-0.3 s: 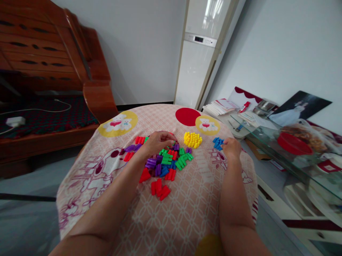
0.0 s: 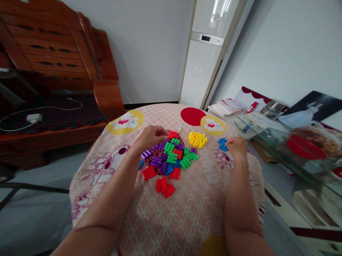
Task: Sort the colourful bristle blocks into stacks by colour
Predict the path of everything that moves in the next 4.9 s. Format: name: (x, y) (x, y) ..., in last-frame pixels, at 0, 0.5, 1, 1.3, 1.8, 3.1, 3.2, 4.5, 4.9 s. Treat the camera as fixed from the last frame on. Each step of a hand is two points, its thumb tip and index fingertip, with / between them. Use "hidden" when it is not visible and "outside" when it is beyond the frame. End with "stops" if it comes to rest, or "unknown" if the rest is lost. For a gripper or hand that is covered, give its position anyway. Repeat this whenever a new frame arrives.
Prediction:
blue bristle block: hidden hidden hidden (188, 146) (209, 136) hidden hidden hidden hidden
blue bristle block: hidden hidden (170, 164) hidden hidden (183, 148) (185, 147) (218, 143) hidden
left hand: (167, 139)/(167, 138) (164, 160)/(170, 157) (167, 149)/(170, 150) (171, 163)/(177, 164) (172, 164)/(176, 168) (182, 149)/(184, 148) (183, 145)/(184, 143) (163, 131)/(162, 129) (151, 142)/(154, 141)
right hand: (226, 144)/(226, 143) (183, 162)/(184, 162) (179, 164)/(181, 161) (188, 149)/(192, 147) (208, 140)/(209, 135) (219, 137)/(217, 136) (206, 135)/(204, 135) (222, 144)/(218, 142) (207, 139)/(206, 137)

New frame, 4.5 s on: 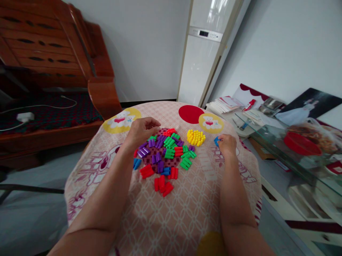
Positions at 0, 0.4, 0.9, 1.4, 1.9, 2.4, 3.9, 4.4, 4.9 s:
blue bristle block: (166, 171) (166, 171) (167, 176) (178, 151) (231, 145) hidden hidden hidden hidden
blue bristle block: (137, 164) (137, 164) (137, 164) (137, 164) (137, 164) (137, 164) (217, 141) (221, 146) hidden
left hand: (161, 129)/(160, 127) (149, 140)/(151, 139) (149, 138)/(151, 136) (152, 137)/(152, 135) (153, 136)/(153, 135) (153, 136)/(153, 135) (150, 128)/(150, 127) (151, 129)/(151, 128) (155, 131)/(157, 130)
right hand: (221, 142)/(217, 140) (206, 137)/(204, 135) (166, 173)/(164, 170) (181, 152)/(177, 148) (236, 142)/(236, 140) (233, 142)/(231, 143) (220, 142)/(217, 138) (227, 148)/(225, 144) (193, 149)/(190, 148)

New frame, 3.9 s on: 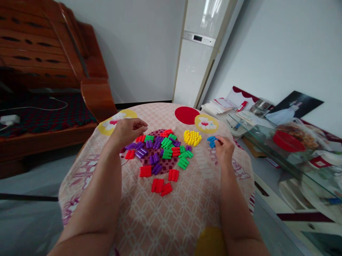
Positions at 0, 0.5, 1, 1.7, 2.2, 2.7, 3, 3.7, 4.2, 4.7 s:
green bristle block: hidden hidden (167, 143) (167, 143) (168, 142) (184, 147) (207, 147) (232, 153) (225, 153) (227, 152)
left hand: (148, 129)/(147, 128) (148, 130)/(148, 129) (153, 133)/(154, 132) (163, 153)/(166, 152) (166, 145)/(169, 139) (183, 152)/(186, 146) (176, 143)/(178, 137) (151, 140)/(155, 137) (151, 141)/(152, 138) (154, 134)/(151, 132)
right hand: (215, 141)/(212, 138) (222, 147)/(220, 144) (190, 149)/(187, 148) (190, 152)/(190, 148) (188, 154)/(188, 156) (187, 150)/(184, 143) (209, 148)/(208, 145) (230, 154)/(230, 151) (226, 152)/(227, 152) (227, 153)/(227, 152)

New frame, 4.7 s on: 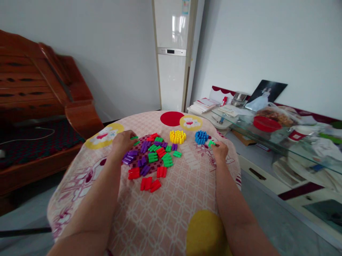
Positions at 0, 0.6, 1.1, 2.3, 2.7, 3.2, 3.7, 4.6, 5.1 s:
green bristle block: (135, 139) (208, 147) (210, 146) (209, 145) (209, 145) hidden hidden hidden hidden
green bristle block: (159, 139) (159, 139) (159, 139) (161, 139) (175, 132) (207, 151) (209, 148) (209, 148) hidden
left hand: (139, 140)/(137, 139) (204, 147)/(206, 145) (207, 146)/(209, 143) (164, 139)/(162, 137) (171, 132)/(170, 128) (204, 149)/(205, 148) (206, 152)/(205, 145) (167, 149)/(169, 149) (152, 148)/(157, 144)

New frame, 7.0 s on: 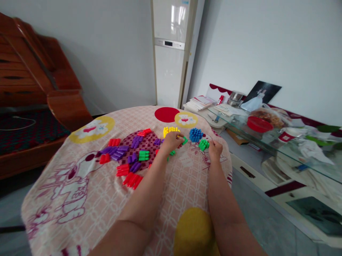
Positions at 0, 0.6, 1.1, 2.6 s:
green bristle block: (184, 141) (201, 147) (202, 147) hidden
green bristle block: hidden (168, 142) (168, 142) (203, 154)
left hand: (183, 141)/(185, 138) (197, 148)/(198, 144) (191, 147)/(193, 143) (198, 156)/(201, 153)

